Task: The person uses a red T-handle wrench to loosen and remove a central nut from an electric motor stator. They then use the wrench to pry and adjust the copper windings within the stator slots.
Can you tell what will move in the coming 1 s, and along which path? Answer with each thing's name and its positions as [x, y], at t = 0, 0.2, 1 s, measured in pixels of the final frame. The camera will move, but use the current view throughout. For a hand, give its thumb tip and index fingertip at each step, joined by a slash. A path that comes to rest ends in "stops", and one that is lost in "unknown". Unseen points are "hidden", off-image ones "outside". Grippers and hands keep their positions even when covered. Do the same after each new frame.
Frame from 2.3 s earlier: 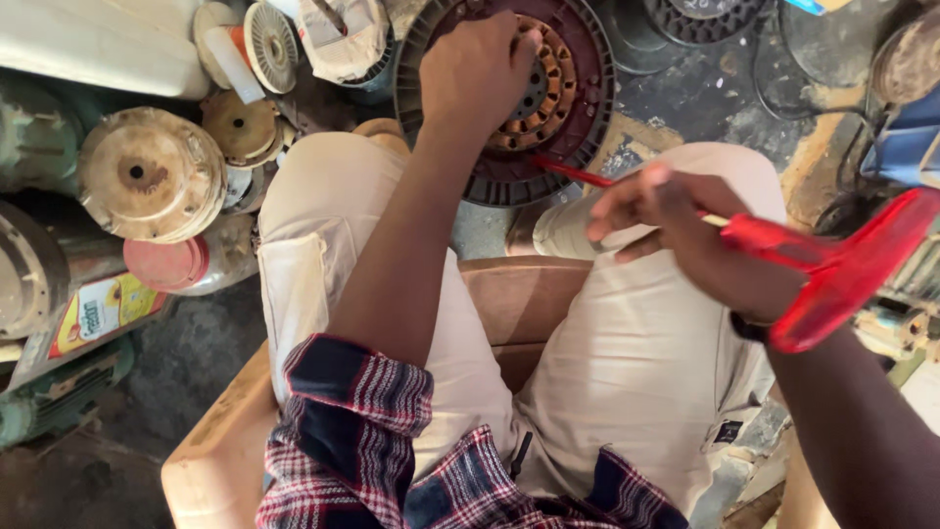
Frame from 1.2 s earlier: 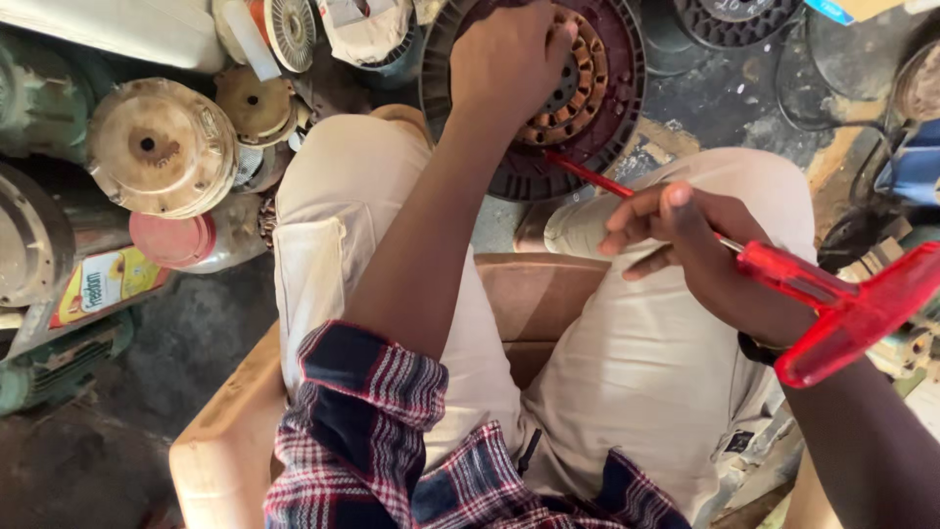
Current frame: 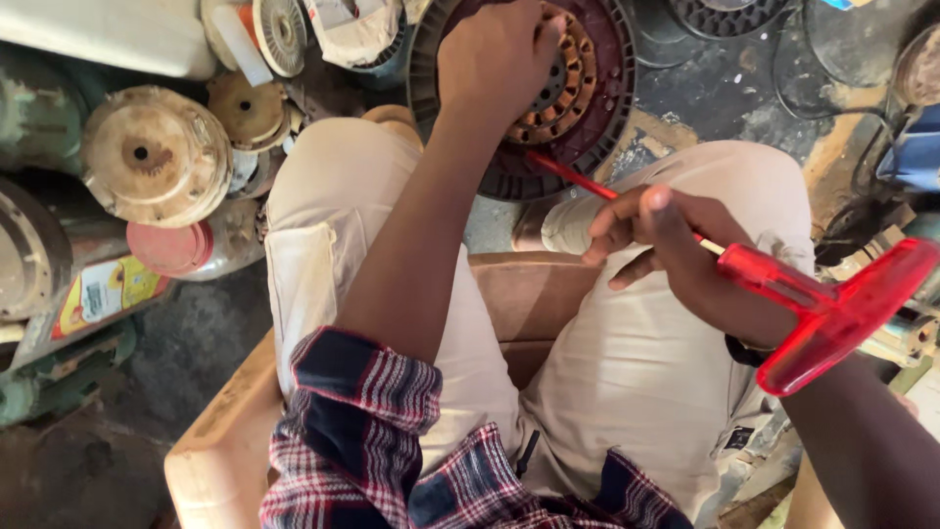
red T-handle wrench: [731, 259] [730, 265] [713, 290]
left hand: [559, 21]/[536, 23] [557, 23]/[530, 26] [537, 6]/outside
right hand: [667, 196]/[609, 240] [655, 196]/[597, 240] [632, 238]/[599, 231]

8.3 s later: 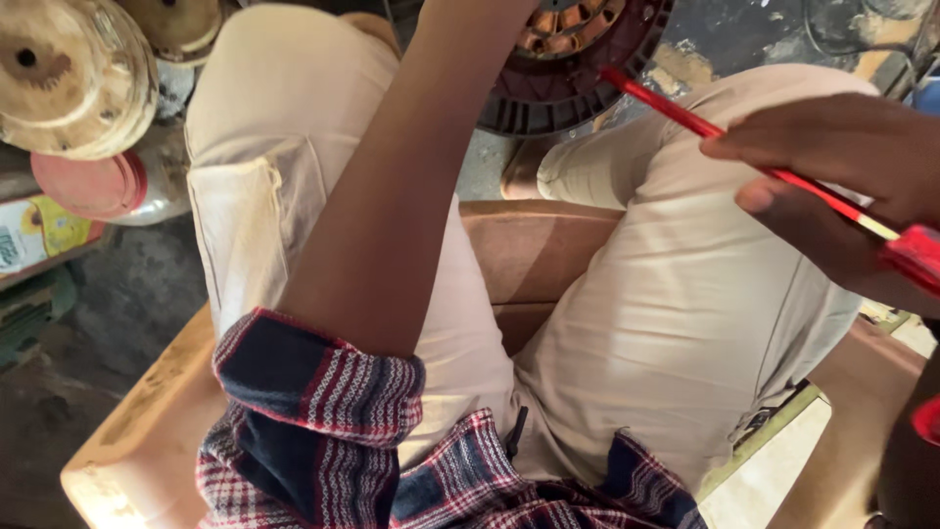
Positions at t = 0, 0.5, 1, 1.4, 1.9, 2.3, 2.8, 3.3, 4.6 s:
red T-handle wrench: [878, 229] [822, 251] [831, 262] [767, 259] [742, 274] [739, 258] [764, 246] outside [568, 165]
right hand: [733, 193]/[724, 144] [692, 219]/[683, 151] [697, 233]/[674, 160] [666, 240]/[651, 165] [655, 240]/[648, 161] [660, 235]/[651, 155] [662, 229]/[658, 152] outside/[875, 138] [574, 161]/[548, 142]

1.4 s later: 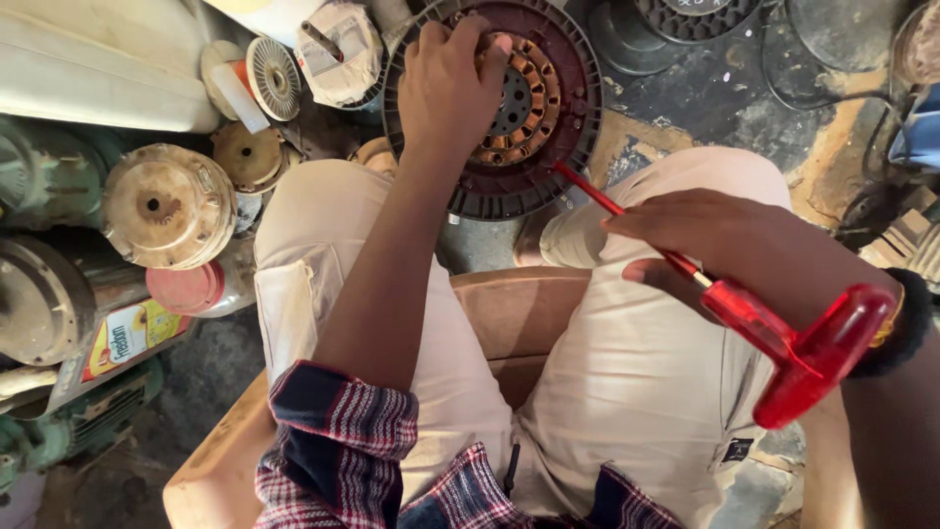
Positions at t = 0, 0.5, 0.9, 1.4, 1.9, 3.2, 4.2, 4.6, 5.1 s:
red T-handle wrench: [714, 291] [698, 306] [693, 293] [712, 281] [845, 169] [554, 231] [522, 278] [530, 269] [528, 269]
left hand: [505, 43]/[482, 29] [502, 50]/[480, 27] [504, 49]/[482, 23] [505, 50]/[482, 25] outside outside outside [483, 23]/[467, 24] [512, 52]/[494, 48]
right hand: [625, 283]/[610, 224] [617, 284]/[606, 221] [621, 279]/[608, 217] [623, 275]/[614, 214] [888, 135]/[770, 186] [556, 227]/[536, 215] [510, 282]/[524, 275] [516, 280]/[531, 277] [514, 289]/[515, 235]

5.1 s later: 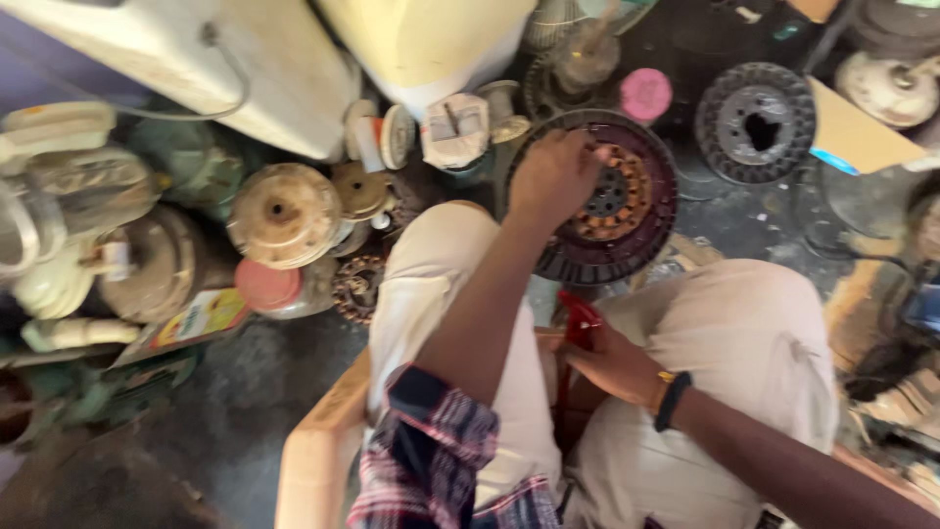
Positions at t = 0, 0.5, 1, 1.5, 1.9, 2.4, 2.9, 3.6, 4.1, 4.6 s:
red T-handle wrench: [573, 335] [571, 350] [869, 259] [861, 249] [846, 242] [863, 223] [849, 220] [887, 222] stops
left hand: [602, 153]/[586, 146] [582, 158]/[571, 145] [585, 159]/[569, 149] [588, 158]/[580, 147] [595, 159]/[586, 147] [587, 160]/[576, 145] [583, 163]/[572, 146] [585, 163]/[574, 145] [552, 155]/[522, 137] [550, 141]/[527, 170]
right hand: [559, 351]/[565, 303] [550, 348]/[545, 325] outside/[897, 255] outside/[884, 246] outside/[877, 234] outside/[897, 212] [930, 189]/[874, 200] outside/[869, 216] outside/[881, 207] outside/[863, 202]

